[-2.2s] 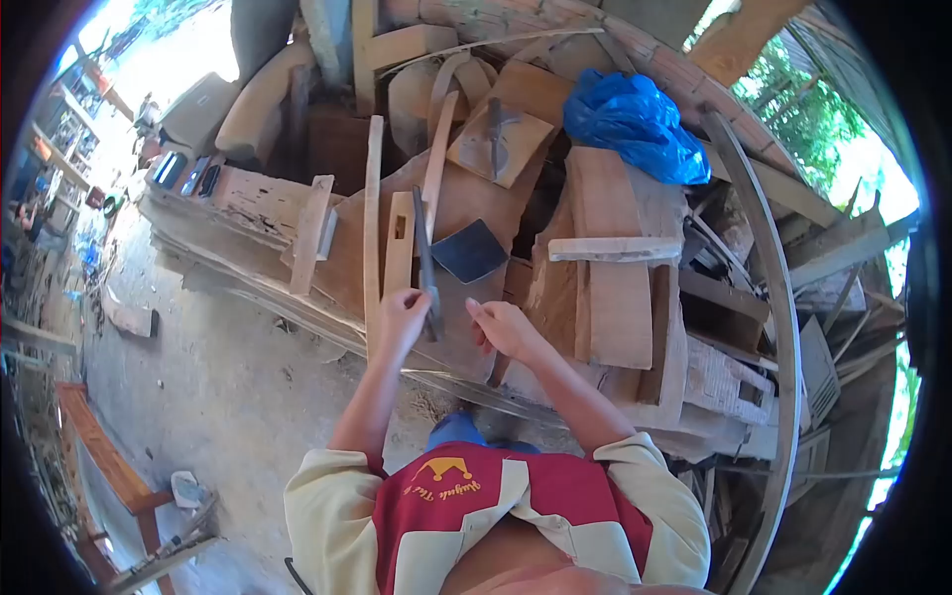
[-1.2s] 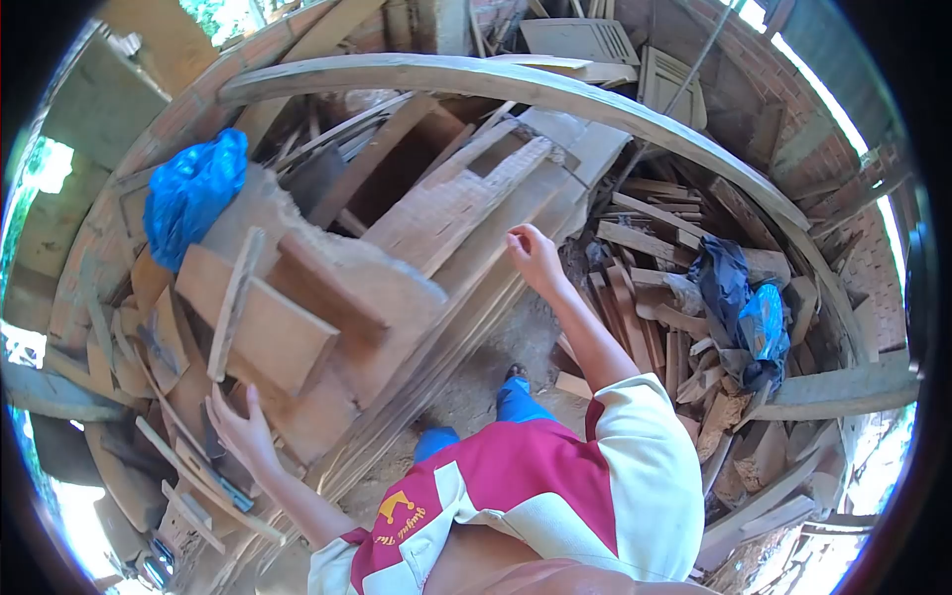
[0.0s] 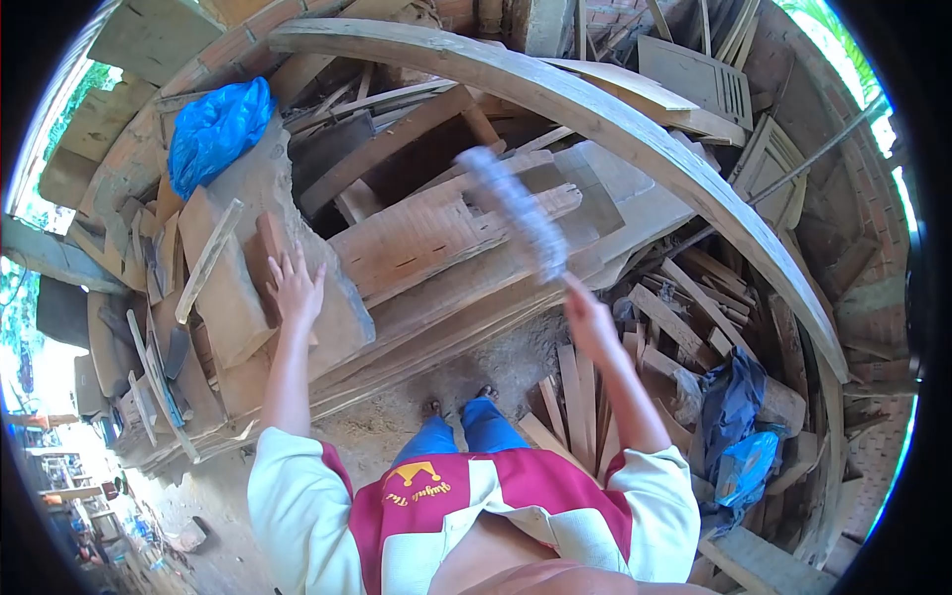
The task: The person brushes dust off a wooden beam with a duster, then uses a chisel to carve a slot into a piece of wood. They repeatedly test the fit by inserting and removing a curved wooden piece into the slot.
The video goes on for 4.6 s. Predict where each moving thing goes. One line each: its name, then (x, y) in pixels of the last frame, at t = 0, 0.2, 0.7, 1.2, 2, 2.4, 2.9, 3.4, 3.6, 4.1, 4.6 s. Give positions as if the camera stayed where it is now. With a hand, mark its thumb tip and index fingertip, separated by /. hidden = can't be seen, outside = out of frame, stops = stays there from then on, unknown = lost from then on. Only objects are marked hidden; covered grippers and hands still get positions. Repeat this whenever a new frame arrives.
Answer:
fluffy gray duster: (521, 220) (442, 277) (397, 286) (465, 221) (560, 237) (534, 256) (568, 243) (594, 202) (679, 203) (617, 121) (650, 99)
right hand: (566, 300)/(564, 275) (515, 328)/(508, 307) (464, 343)/(480, 347) (503, 318)/(510, 328) (612, 294)/(615, 305) (588, 312)/(594, 322) (614, 306)/(615, 319) (621, 278)/(620, 284) (677, 273)/(677, 260) (638, 192)/(637, 172) (657, 169)/(661, 152)

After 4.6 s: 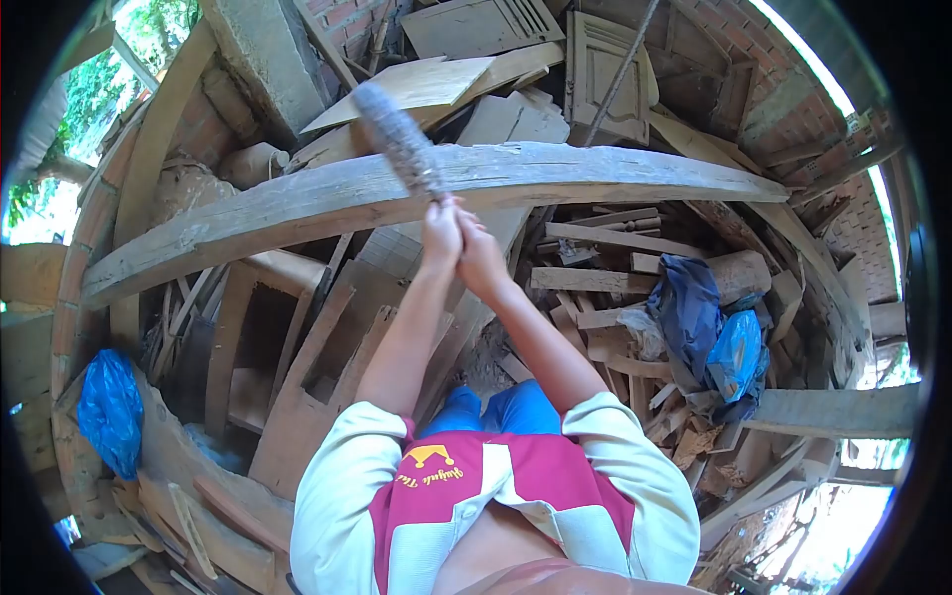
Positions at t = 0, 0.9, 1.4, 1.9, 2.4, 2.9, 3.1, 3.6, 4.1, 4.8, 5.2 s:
fluffy gray duster: (405, 149) (478, 167) (454, 158) (568, 184) (580, 171) (616, 164) (635, 173) (670, 167) (687, 185) (636, 159) (582, 161)
left hand: (444, 194)/(459, 200) (506, 206)/(508, 220) (482, 209)/(482, 212) (578, 238)/(561, 242) (605, 218)/(587, 230) (634, 206)/(619, 213) (646, 212)/(633, 219) (680, 205)/(666, 212) (689, 223)/(679, 227) (606, 207)/(592, 207) (364, 182)/(305, 175)
right hand: (457, 234)/(453, 206) (518, 232)/(515, 222) (490, 241)/(494, 225) (570, 258)/(573, 245) (610, 241)/(606, 232) (642, 230)/(636, 219) (658, 232)/(649, 225) (683, 223)/(675, 215) (693, 225)/(680, 219) (638, 220)/(638, 208) (590, 229)/(594, 210)

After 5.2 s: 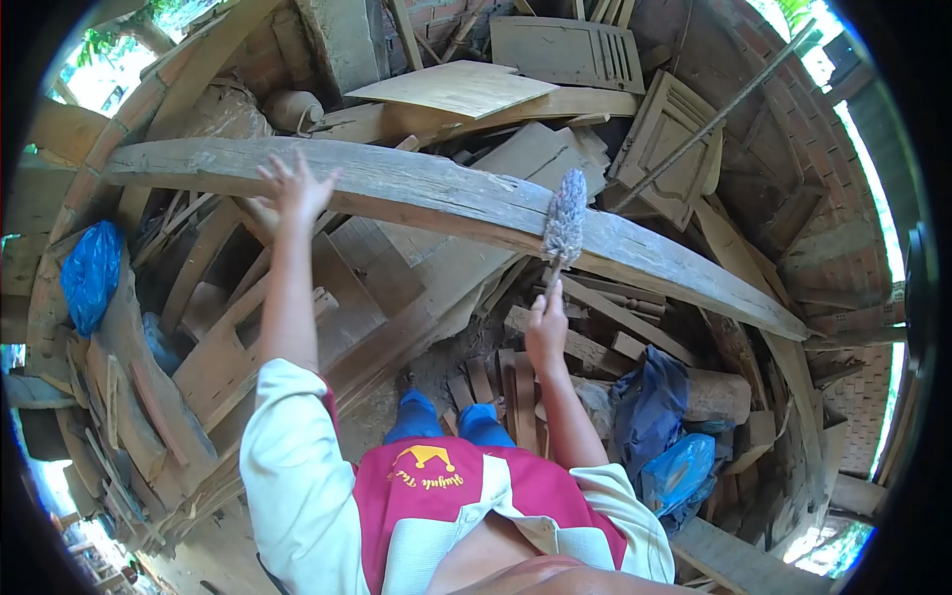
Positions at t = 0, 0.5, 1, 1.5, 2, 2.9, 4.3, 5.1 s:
fluffy gray duster: (565, 223) (507, 198) (521, 187) (512, 197) (412, 194) (279, 220) (247, 352) (342, 329)
left hand: (339, 170)/(294, 147) (300, 173)/(265, 156) (300, 173)/(263, 154) unknown
right hand: (541, 296)/(558, 278) (517, 288)/(530, 264) (510, 272)/(530, 252) (496, 281)/(516, 263) (430, 288)/(441, 260) (327, 311)/(319, 283) (309, 414)/(303, 396) (380, 405)/(386, 384)

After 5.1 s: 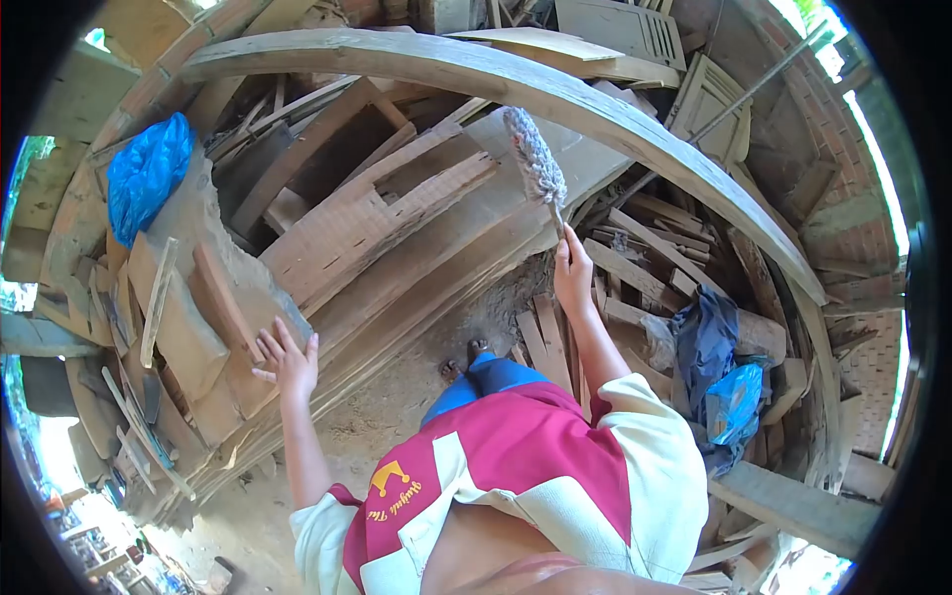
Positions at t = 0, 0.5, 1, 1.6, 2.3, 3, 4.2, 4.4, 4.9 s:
fluffy gray duster: (538, 164) (498, 137) (495, 143) hidden hidden hidden hidden hidden hidden
chisel with a thick wooden handle: hidden hidden hidden (116, 315) (116, 315) (116, 315) (93, 297) (87, 282) (105, 255)
right hand: (562, 242)/(569, 222) (539, 195)/(534, 176) (537, 174)/(537, 171) (329, 200)/(327, 185) (180, 368)/(171, 342) (116, 366)/(98, 342) (90, 313)/(91, 293) (83, 298)/(85, 280) (100, 282)/(105, 253)

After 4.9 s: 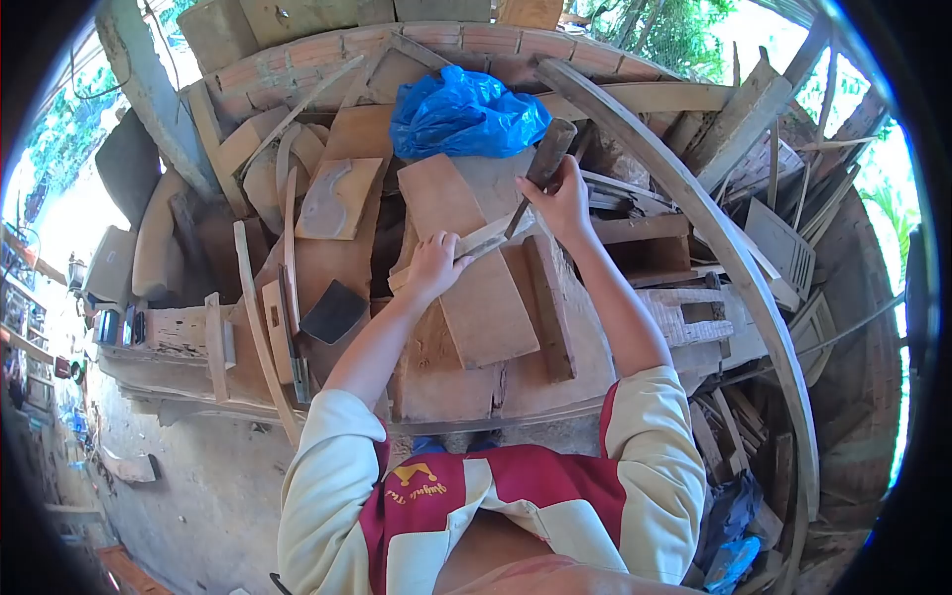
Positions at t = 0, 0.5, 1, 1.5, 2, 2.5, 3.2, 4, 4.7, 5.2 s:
chisel with a thick wooden handle: (541, 168) (564, 188) (556, 234) (454, 252) (450, 266) (599, 277) (605, 266) (546, 252) (481, 269) (541, 263)
wooden block with a slot: (277, 327) (277, 327) (277, 327) (276, 322) (271, 323) (434, 297) (495, 314) stops
rough pale wooden batten: (464, 250) (445, 278) (446, 281) (446, 281) (446, 281) (446, 281) (440, 280) (303, 281) (273, 327) (278, 343)
left hand: (469, 258)/(456, 243) (442, 294)/(433, 271) (308, 306)/(294, 299) (281, 339)/(268, 347) (278, 333)/(263, 344) (417, 327)/(400, 301) (474, 303)/(461, 272) (304, 302)/(290, 319) (277, 346)/(268, 354) (378, 277)/(364, 261)
right hand: (518, 181)/(546, 168) (539, 202)/(566, 191) (537, 237)/(558, 216) (434, 257)/(449, 240) (431, 274)/(446, 256) (604, 254)/(602, 256) (610, 252)/(613, 237) (525, 255)/(532, 238) (451, 279)/(462, 253) (521, 260)/(525, 245)

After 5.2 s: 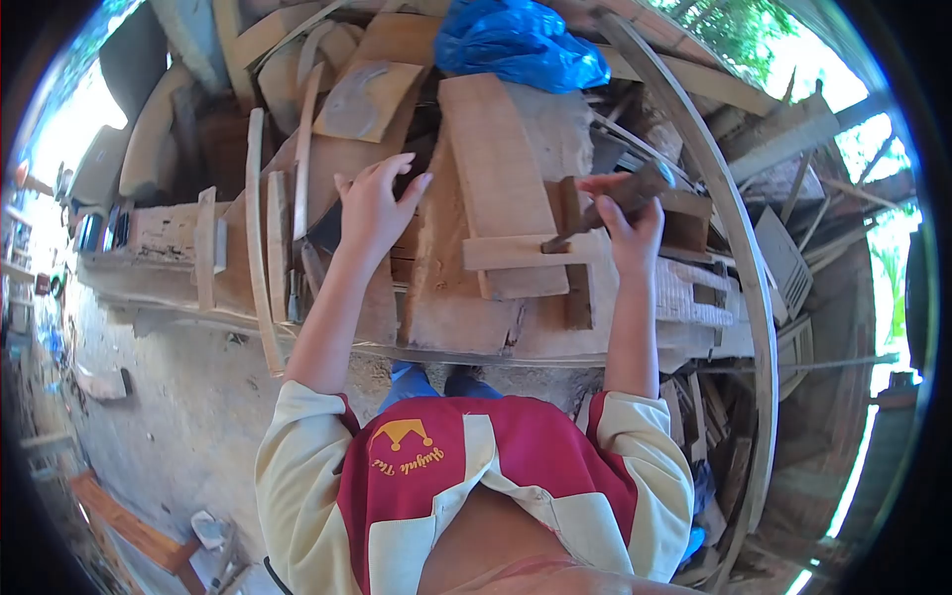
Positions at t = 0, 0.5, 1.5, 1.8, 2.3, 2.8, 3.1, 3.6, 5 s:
chisel with a thick wooden handle: (613, 205) (599, 189) (536, 194) (534, 199) (526, 199) (534, 196) (537, 198) (535, 195) (597, 202)
thick reddish-brown wooden stick: (576, 256) (576, 256) (633, 200) (632, 121) (633, 119) (643, 152) (631, 159) (680, 142) (606, 216)
left hand: (425, 181)/(409, 162) (623, 203)/(615, 182) (559, 193)/(549, 179) (561, 201)/(548, 186) (553, 197)/(542, 183) (561, 190)/(551, 177) (562, 190)/(559, 188) (551, 181)/(541, 169) (620, 217)/(601, 201)
right hand: (597, 196)/(604, 183) (651, 243)/(649, 203) (656, 271)/(668, 229) (730, 227)/(767, 161) (737, 235)/(751, 179) (764, 219)/(742, 182) (752, 234)/(727, 204) (731, 262)/(757, 208) (605, 261)/(618, 235)

